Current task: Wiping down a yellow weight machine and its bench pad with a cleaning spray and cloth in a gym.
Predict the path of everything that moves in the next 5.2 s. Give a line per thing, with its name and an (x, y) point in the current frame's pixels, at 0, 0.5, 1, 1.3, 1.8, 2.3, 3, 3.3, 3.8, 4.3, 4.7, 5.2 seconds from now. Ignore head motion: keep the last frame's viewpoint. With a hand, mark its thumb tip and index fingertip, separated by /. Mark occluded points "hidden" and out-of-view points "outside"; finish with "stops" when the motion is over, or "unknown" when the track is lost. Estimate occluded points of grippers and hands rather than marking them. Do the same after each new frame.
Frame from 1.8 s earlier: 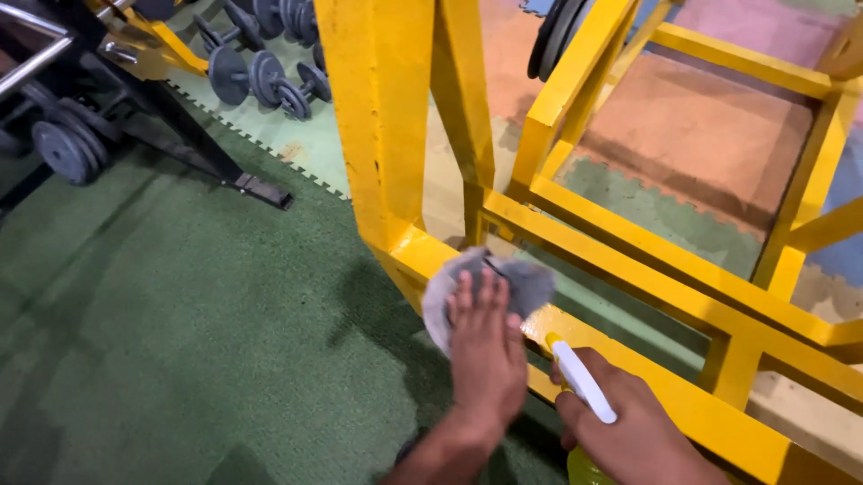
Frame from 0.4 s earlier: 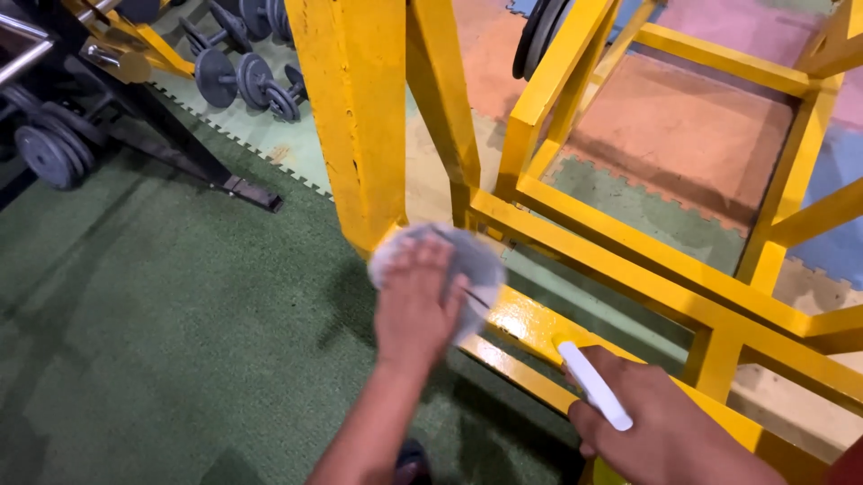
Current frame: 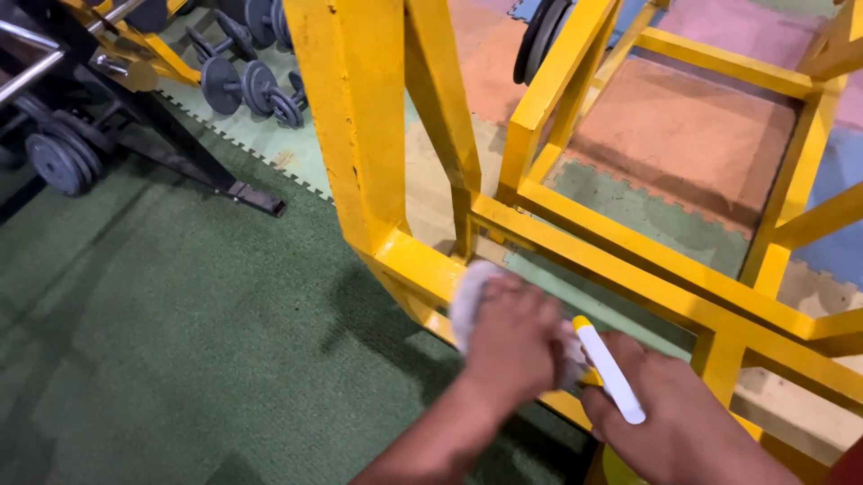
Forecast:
gray cleaning cloth: (488, 307) (534, 327) (450, 273) (483, 326) (640, 413) (619, 401) (672, 418) (452, 313) (336, 273) (417, 163) outside (386, 228)
yellow-green spray bottle with white trigger head: (615, 418) (623, 426) (610, 446) outside outside outside outside outside outside (612, 355) (567, 365) (540, 366)
left hand: (555, 333)/(549, 317) (599, 329)/(563, 343) (481, 258)/(468, 259) (522, 330)/(517, 309) (672, 457)/(686, 409) (659, 431)/(663, 391) (693, 478)/(720, 439) (491, 330)/(484, 297) (296, 284)/(323, 248) (371, 143)/(403, 118) outside (415, 238)/(354, 214)
right hand: (599, 406)/(585, 361) (609, 415)/(583, 369) (582, 411)/(565, 386) (611, 446)/(600, 404) outside outside outside outside outside/(566, 445) (544, 257)/(528, 193) (530, 303)/(503, 250) (513, 327)/(488, 278)

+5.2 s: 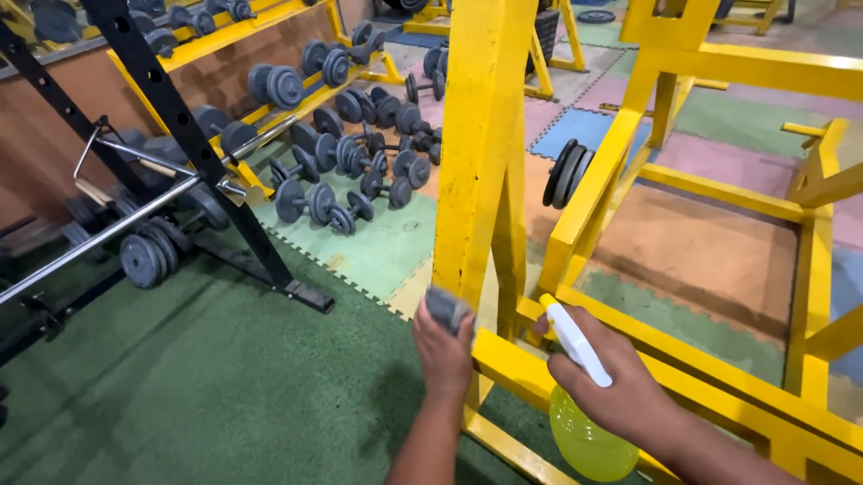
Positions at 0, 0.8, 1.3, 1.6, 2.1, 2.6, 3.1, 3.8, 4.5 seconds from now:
gray cleaning cloth: (448, 310) (497, 180) (486, 184) (505, 150) (491, 259) (502, 279) (459, 262) (481, 159) (510, 127)
yellow-green spray bottle with white trigger head: (587, 397) (627, 415) (631, 413) (623, 409) (643, 399) (641, 395) (641, 399) (645, 404) (621, 391)
left hand: (471, 318)/(423, 299) (499, 228)/(513, 197) (498, 221)/(522, 181) (494, 150)/(524, 113) (488, 297)/(505, 267) (533, 304)/(546, 276) (488, 294)/(467, 258) (520, 189)/(524, 131) (529, 169)/(542, 121)
right hand: (563, 368)/(542, 334) (598, 390)/(579, 344) (607, 393)/(584, 354) (605, 389)/(580, 347) (639, 393)/(614, 342) (635, 384)/(621, 334) (645, 392)/(631, 340) (644, 393)/(633, 342) (611, 375)/(596, 329)

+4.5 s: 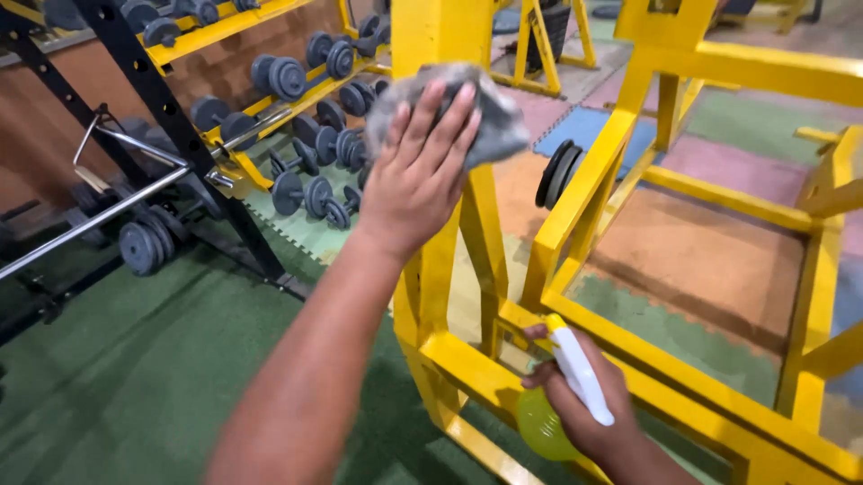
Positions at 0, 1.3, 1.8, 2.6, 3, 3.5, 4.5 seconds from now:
gray cleaning cloth: (445, 119) (455, 181) (439, 199) (391, 264) (386, 216) (404, 73) (398, 145)
yellow-green spray bottle with white trigger head: (558, 397) (472, 344) (464, 332) (466, 323) (463, 325) (463, 330) (456, 333)
left hand: (468, 163)/(477, 113) (466, 204)/(467, 152) (432, 204)/(421, 159) (374, 235)/(374, 229) (361, 194)/(382, 177) (449, 117)/(410, 61) (434, 156)/(376, 144)
right hand: (550, 380)/(538, 332) (461, 328)/(461, 280) (456, 314)/(463, 270) (453, 294)/(465, 267) (455, 301)/(460, 267) stops

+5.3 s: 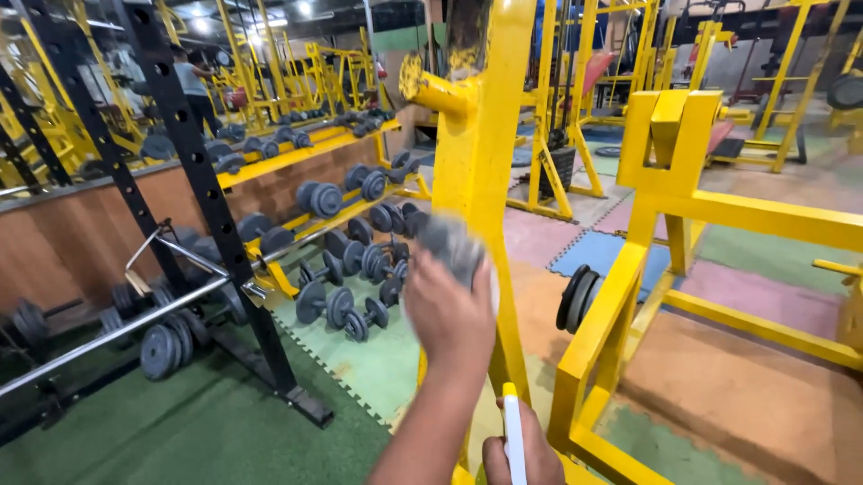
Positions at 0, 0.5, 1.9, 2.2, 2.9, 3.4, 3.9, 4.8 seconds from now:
gray cleaning cloth: (453, 253) (453, 318) (446, 455) (429, 477) (424, 448) (422, 335) (424, 414) outside
yellow-green spray bottle with white trigger head: (512, 451) (519, 453) outside outside outside outside outside outside
left hand: (485, 266)/(424, 246) (484, 340)/(425, 319) outside/(480, 435) outside (421, 451)/(417, 432) (408, 297)/(431, 306) (408, 400)/(414, 388) outside
right hand: (498, 450)/(502, 405) (507, 442)/(515, 397) (509, 470)/(512, 422) (513, 471)/(515, 422) (523, 468)/(523, 418) (519, 468)/(519, 417) (519, 468)/(521, 419) outside/(599, 476)

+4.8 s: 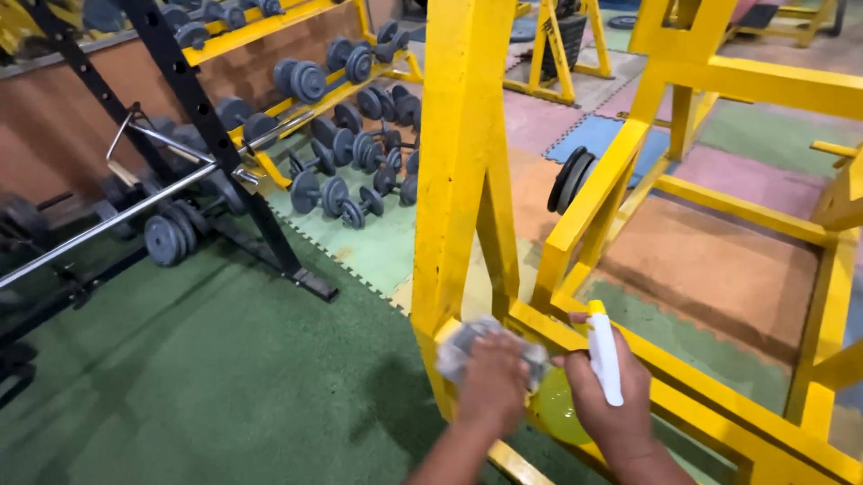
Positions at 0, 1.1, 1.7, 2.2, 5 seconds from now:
gray cleaning cloth: (488, 350) (524, 419) (721, 479) outside outside
yellow-green spray bottle with white trigger head: (580, 384) (626, 418) outside outside hidden
left hand: (522, 365)/(511, 338) (538, 442)/(543, 429) (678, 453)/(706, 467) outside outside
right hand: (577, 362)/(575, 319) (627, 388)/(623, 346) outside outside unknown

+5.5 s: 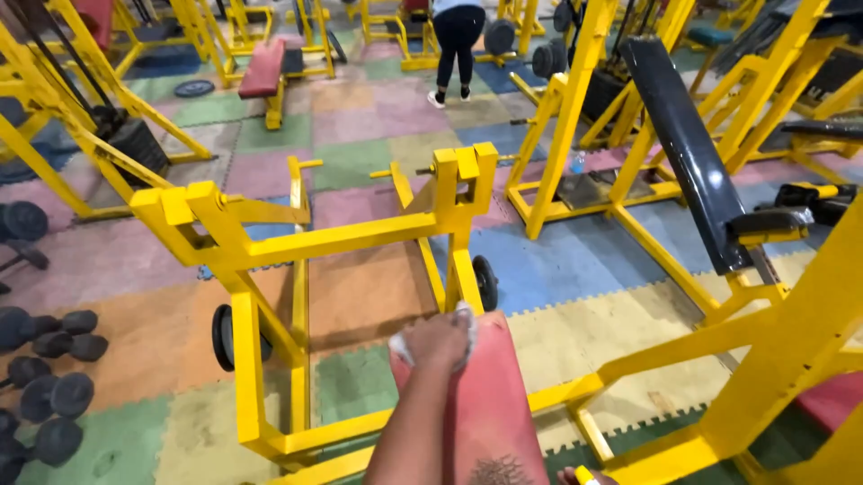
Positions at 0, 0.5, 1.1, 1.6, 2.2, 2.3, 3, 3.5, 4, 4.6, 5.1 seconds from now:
gray cleaning cloth: (438, 337) (483, 330) outside (429, 420) outside (528, 418) outside (406, 480) (452, 483) (530, 464) (443, 389)
left hand: (465, 315)/(456, 322) (507, 329)/(491, 313) outside (445, 415)/(407, 399) outside/(574, 479) (570, 442)/(542, 406) outside (389, 482)/outside (434, 469)/(421, 441) outside/(568, 453) (464, 405)/(439, 378)

